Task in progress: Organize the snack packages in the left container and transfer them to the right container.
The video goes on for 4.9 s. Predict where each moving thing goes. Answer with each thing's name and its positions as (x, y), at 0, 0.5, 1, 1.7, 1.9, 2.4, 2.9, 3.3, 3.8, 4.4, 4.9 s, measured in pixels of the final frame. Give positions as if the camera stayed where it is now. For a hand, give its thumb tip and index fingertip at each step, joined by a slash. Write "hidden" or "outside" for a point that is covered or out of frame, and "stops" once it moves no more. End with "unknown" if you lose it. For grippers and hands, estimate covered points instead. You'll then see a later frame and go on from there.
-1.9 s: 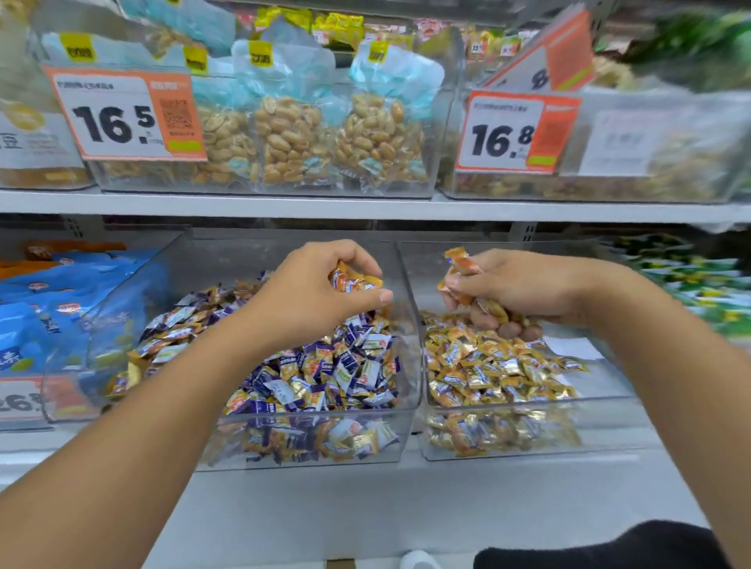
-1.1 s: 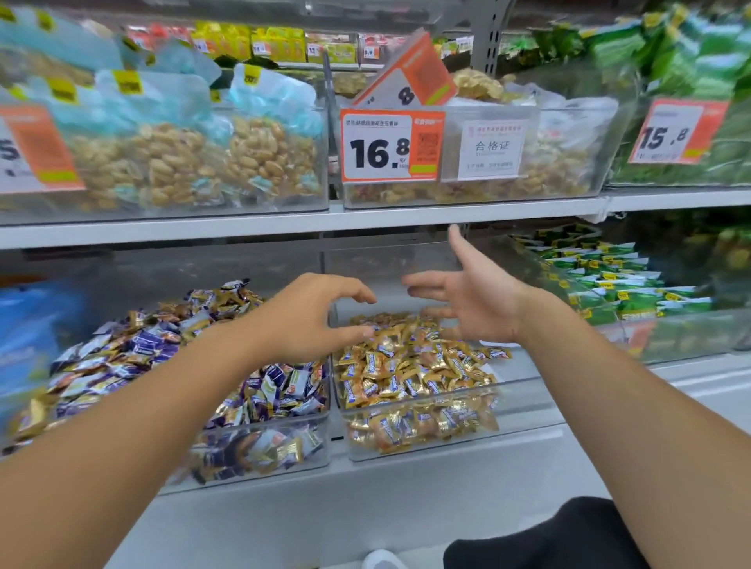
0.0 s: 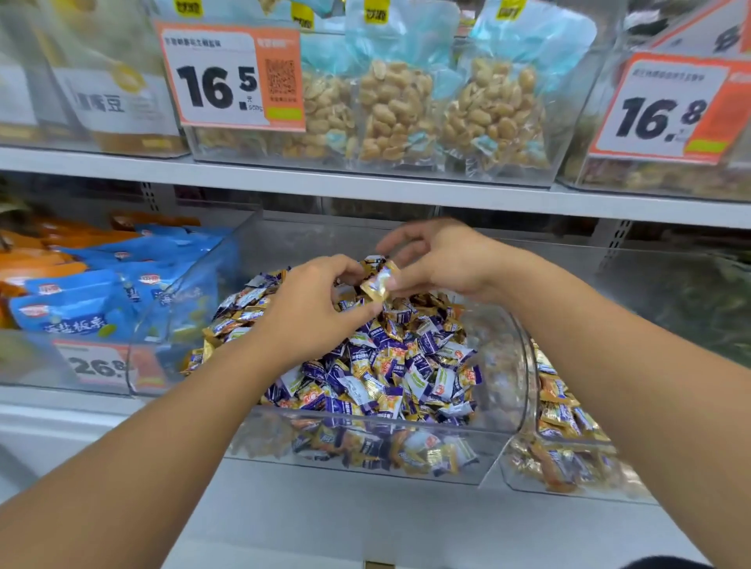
second bunch of gold-wrapped candies: (379, 283) (390, 282) (400, 282) (400, 290) (401, 292) (417, 277) (415, 289) hidden hidden hidden (406, 260)
small bunch of gold-wrapped candies: hidden hidden hidden hidden hidden hidden hidden hidden (308, 277) (292, 276) (309, 272)
left hand: (380, 302)/(369, 277) (317, 276)/(342, 271) (347, 297)/(348, 276) (367, 312)/(374, 289) (368, 301)/(371, 297) (339, 272)/(345, 274) (353, 316)/(349, 291) (360, 315)/(362, 301) (341, 280)/(327, 285) (316, 269)/(312, 277) (361, 294)/(348, 293)
right hand: (386, 290)/(378, 258) (399, 284)/(422, 285) (390, 265)/(382, 267) (399, 299)/(408, 296) (411, 281)/(414, 284) (427, 271)/(418, 271) (383, 275)/(395, 284) (366, 313)/(384, 310) (402, 273)/(409, 297) (370, 297)/(383, 293) (388, 244)/(395, 261)

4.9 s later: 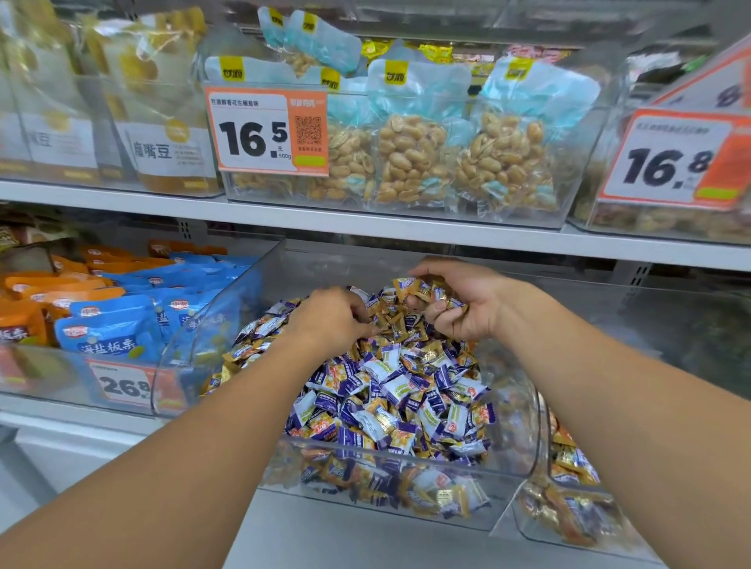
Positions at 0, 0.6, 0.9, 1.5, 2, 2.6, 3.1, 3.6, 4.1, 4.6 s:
second bunch of gold-wrapped candies: (422, 293) (410, 298) (403, 301) (673, 386) hidden hidden hidden hidden hidden hidden
small bunch of gold-wrapped candies: (330, 302) (351, 298) (362, 295) hidden hidden hidden hidden hidden hidden hidden
left hand: (378, 324)/(365, 323) (376, 311)/(362, 325) (396, 304)/(385, 302) (638, 374)/(644, 354) (492, 331)/(491, 314) (369, 350)/(367, 331) (386, 334)/(379, 345) (398, 337)/(402, 335) (365, 302)/(375, 285) (371, 311)/(375, 307)
right hand: (405, 278)/(412, 294) (390, 330)/(405, 328) (400, 326)/(423, 329) (687, 332)/(629, 368) (628, 332)/(619, 342) (399, 335)/(406, 322) (412, 315)/(405, 310) (445, 309)/(443, 317) (430, 362)/(443, 357) (419, 356)/(429, 343)

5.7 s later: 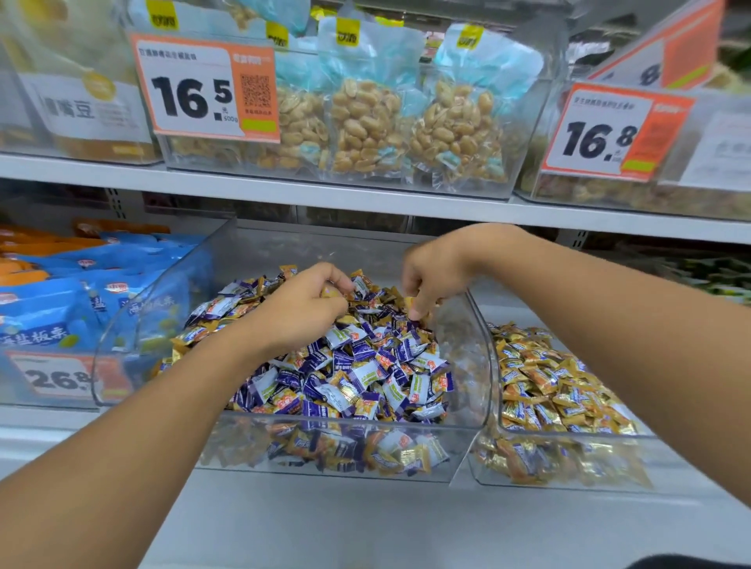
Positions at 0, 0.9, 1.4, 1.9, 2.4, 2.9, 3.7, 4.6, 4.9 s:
third bunch of gold-wrapped candies: (413, 307) (569, 322) hidden hidden hidden hidden hidden hidden hidden
small bunch of gold-wrapped candies: hidden hidden hidden hidden hidden (301, 262) (285, 278) (306, 303) hidden
left hand: (343, 299)/(352, 289) (573, 287)/(571, 271) (396, 322)/(383, 280) (340, 339)/(327, 282) (334, 271)/(324, 269) (305, 275)/(297, 278) (287, 291)/(271, 295) (289, 296)/(319, 305) (373, 359)/(366, 335)
right hand: (406, 317)/(426, 312) (655, 271)/(567, 301) (508, 285)/(496, 283) (352, 319)/(347, 306) (346, 267)/(352, 279) (385, 270)/(388, 273) (326, 236)/(322, 299) (420, 262)/(393, 267) (381, 384)/(420, 351)

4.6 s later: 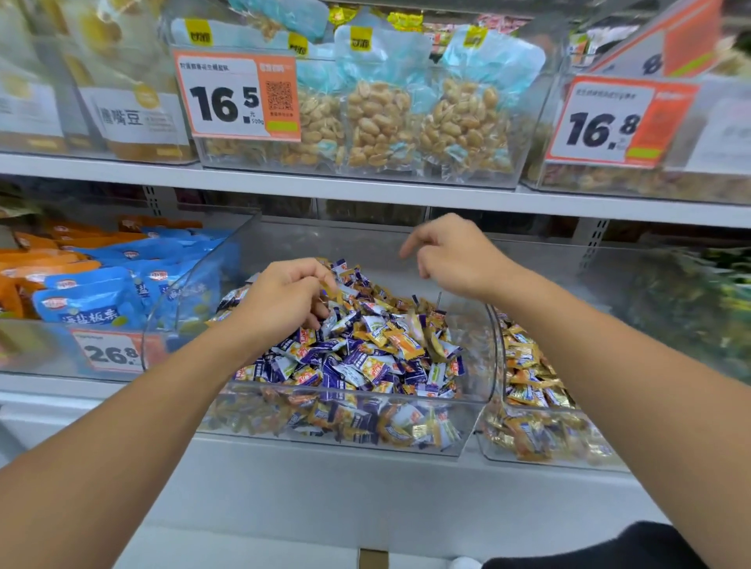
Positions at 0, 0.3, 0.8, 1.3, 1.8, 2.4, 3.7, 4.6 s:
small bunch of gold-wrapped candies: (325, 293) hidden hidden hidden hidden hidden (349, 290) (331, 282)
fourth bunch of gold-wrapped candies: (402, 343) (404, 354) hidden hidden hidden hidden (431, 303) hidden
left hand: (310, 287)/(337, 294) (385, 344)/(379, 322) (389, 327)/(382, 331) (376, 330)/(362, 333) (354, 297)/(340, 316) (356, 305)/(341, 324) (395, 288)/(391, 295) (351, 286)/(364, 304)
right hand: (430, 254)/(405, 260) (393, 365)/(429, 337) (409, 335)/(428, 330) (426, 380)/(442, 360) (450, 395)/(459, 372) (448, 387)/(456, 380) (392, 289)/(397, 294) (395, 351)/(415, 336)

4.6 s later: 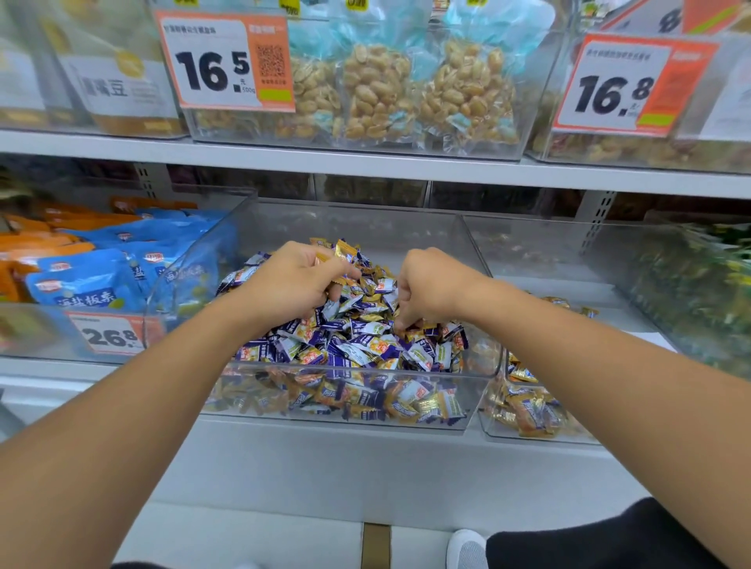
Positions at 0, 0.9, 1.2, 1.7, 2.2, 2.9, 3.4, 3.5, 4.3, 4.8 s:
small bunch of gold-wrapped candies: (327, 258) (341, 303) (339, 298) (334, 288) (330, 278) (515, 254) (554, 294) hidden hidden hidden
fourth bunch of gold-wrapped candies: hidden (391, 249) (401, 258) hidden hidden (587, 273) (617, 282) (607, 281) hidden hidden
left hand: (347, 262)/(361, 280) (364, 321)/(375, 315) (362, 314)/(362, 308) (375, 319)/(376, 305) (331, 259)/(331, 278) (516, 231)/(505, 256) (537, 205)/(558, 229) (547, 218)/(570, 235) (389, 321)/(394, 301) (353, 309)/(351, 303)
right hand: (393, 329)/(413, 313) (391, 272)/(369, 256) (406, 230)/(385, 240) (382, 310)/(375, 290) (379, 315)/(393, 311) (562, 250)/(568, 262) (643, 240)/(585, 265) (654, 235)/(579, 267) (456, 269)/(435, 271) (400, 314)/(404, 310)

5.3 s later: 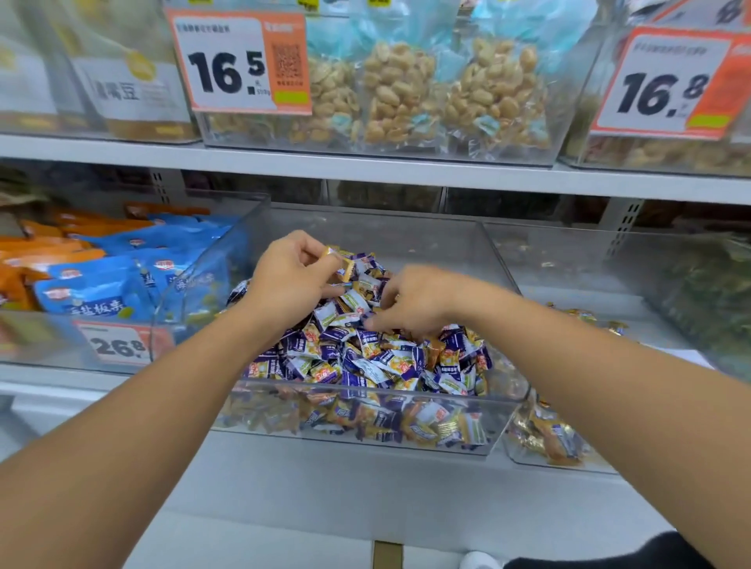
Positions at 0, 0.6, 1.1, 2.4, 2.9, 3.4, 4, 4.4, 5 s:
small bunch of gold-wrapped candies: (339, 265) hidden hidden hidden (307, 249) (342, 257) (502, 251) (573, 269) hidden
fifth bunch of gold-wrapped candies: hidden (394, 278) hidden (410, 298) (436, 272) (496, 280) (570, 291) (633, 297) (618, 310)
left hand: (335, 256)/(328, 263) (367, 257)/(368, 280) (331, 262)/(337, 265) (397, 289)/(368, 303) (315, 235)/(318, 250) (346, 251)/(353, 268) (518, 249)/(495, 274) (598, 277)/(590, 282) (568, 249)/(584, 245)
right hand: (366, 319)/(397, 321) (385, 280)/(370, 271) (397, 322)/(424, 322) (420, 320)/(438, 324) (404, 262)/(406, 271) (416, 358)/(410, 333) (553, 271)/(548, 277) (637, 259)/(589, 287) (716, 232)/(610, 272)

